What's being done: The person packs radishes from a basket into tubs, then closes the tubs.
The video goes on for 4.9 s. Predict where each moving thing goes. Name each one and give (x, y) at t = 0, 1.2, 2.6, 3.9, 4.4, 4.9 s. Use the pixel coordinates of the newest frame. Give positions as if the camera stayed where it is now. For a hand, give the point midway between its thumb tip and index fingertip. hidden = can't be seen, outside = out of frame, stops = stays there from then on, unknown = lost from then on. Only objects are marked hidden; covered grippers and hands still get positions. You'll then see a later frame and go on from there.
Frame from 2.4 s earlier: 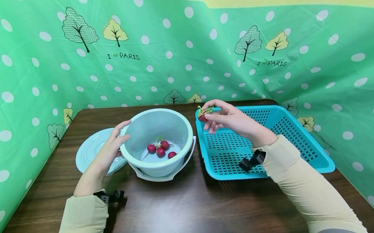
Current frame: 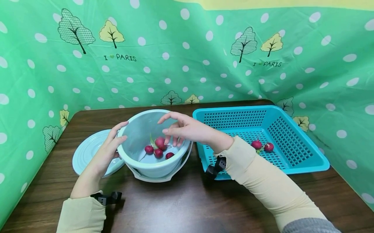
red radish with leafy stem: (161, 143) (147, 161) stops
red radish with thin root: (269, 148) (269, 148) hidden (273, 151) (269, 157) (259, 158)
right hand: (166, 128) (200, 134) (256, 137) (280, 156) (276, 159) (266, 159)

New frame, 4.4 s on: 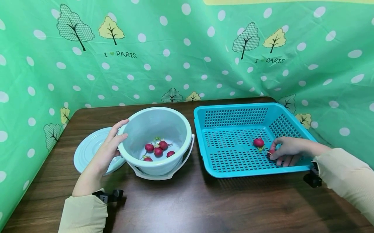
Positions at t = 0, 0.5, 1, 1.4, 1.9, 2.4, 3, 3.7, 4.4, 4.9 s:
red radish with thin root: (271, 155) (261, 156) (244, 147) (235, 142) (218, 140) (204, 131) (187, 120) (179, 118) hidden hidden
right hand: (278, 157) (268, 157) (253, 149) (242, 144) (225, 141) (210, 132) (193, 120) (185, 118) (186, 126) (219, 124)

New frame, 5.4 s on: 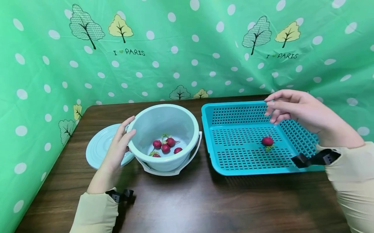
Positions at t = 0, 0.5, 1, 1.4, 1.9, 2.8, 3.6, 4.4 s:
red radish with green leaves: (267, 141) (267, 141) (267, 141) (266, 142) (265, 141) (265, 140) (263, 132) (254, 126)
right hand: (274, 105) (277, 119) (275, 133) (275, 138) (272, 143) (270, 142) (269, 132) (262, 127)

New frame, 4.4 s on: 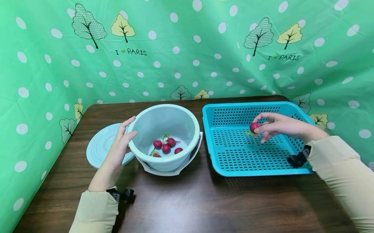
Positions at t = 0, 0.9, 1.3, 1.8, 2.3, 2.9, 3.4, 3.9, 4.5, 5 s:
red radish with green leaves: (255, 127) (241, 118) (233, 113) (219, 110) (197, 112) (186, 118) (164, 139) stops
left hand: (139, 123) (140, 123) (139, 123) (139, 123) (139, 123) (139, 123) (139, 123) (136, 122) (96, 134) (71, 138)
right hand: (262, 128) (248, 119) (239, 113) (224, 109) (202, 112) (193, 116) (195, 120) (178, 150) (143, 183) (126, 164)

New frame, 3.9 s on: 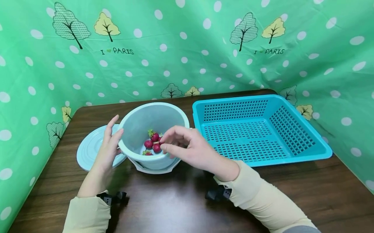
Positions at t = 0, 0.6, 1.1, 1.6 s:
left hand: (124, 122) (83, 136) (57, 141) (63, 143)
right hand: (166, 147) (133, 182) (115, 164) (119, 155)

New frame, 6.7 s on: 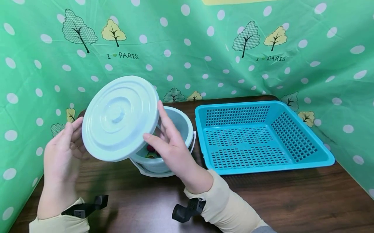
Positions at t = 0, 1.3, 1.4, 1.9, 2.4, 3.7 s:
round light blue lid: (120, 118) (160, 118) (160, 119) (155, 120) (156, 123) hidden
left hand: (82, 120) (123, 120) (123, 120) (119, 121) (121, 125) unknown
right hand: (157, 117) (198, 109) (198, 110) (196, 114) (195, 115) unknown

